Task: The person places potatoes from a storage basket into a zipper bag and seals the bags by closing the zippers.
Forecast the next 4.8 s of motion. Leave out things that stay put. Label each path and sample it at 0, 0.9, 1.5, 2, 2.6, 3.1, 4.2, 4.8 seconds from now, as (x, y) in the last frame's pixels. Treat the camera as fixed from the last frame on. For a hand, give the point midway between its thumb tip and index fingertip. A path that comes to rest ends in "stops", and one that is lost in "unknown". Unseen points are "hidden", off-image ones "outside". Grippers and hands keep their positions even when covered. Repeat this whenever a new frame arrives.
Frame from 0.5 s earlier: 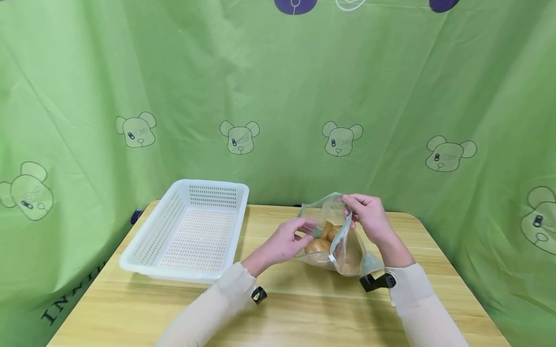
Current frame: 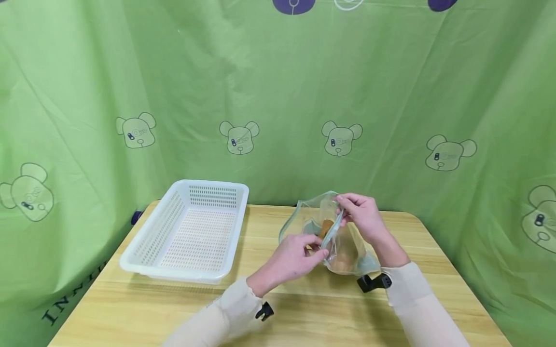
clear zipper bag of potatoes: (333, 238) (316, 243) (305, 245) (301, 245) (302, 241) (295, 239) (303, 238) (311, 239)
left hand: (340, 249) (297, 222) (290, 218) (281, 209) (272, 203) (264, 188) (267, 181) (278, 183)
right hand: (347, 199) (339, 202) (321, 183) (320, 187) (342, 185) (351, 188) (370, 195) (374, 189)

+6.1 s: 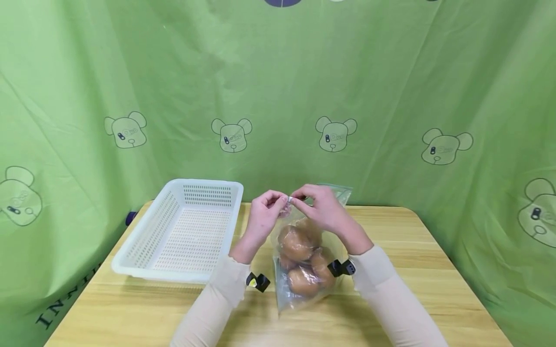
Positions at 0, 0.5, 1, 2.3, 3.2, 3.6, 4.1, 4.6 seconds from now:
clear zipper bag of potatoes: (307, 249) (306, 249) (306, 249) (307, 249) (303, 245) (305, 243) (306, 240) (306, 236)
left hand: (300, 198) (300, 199) (299, 199) (283, 194) (272, 187) (271, 183) (273, 179) (276, 179)
right hand: (304, 200) (303, 202) (304, 203) (324, 199) (355, 196) (367, 195) (371, 192) (364, 187)

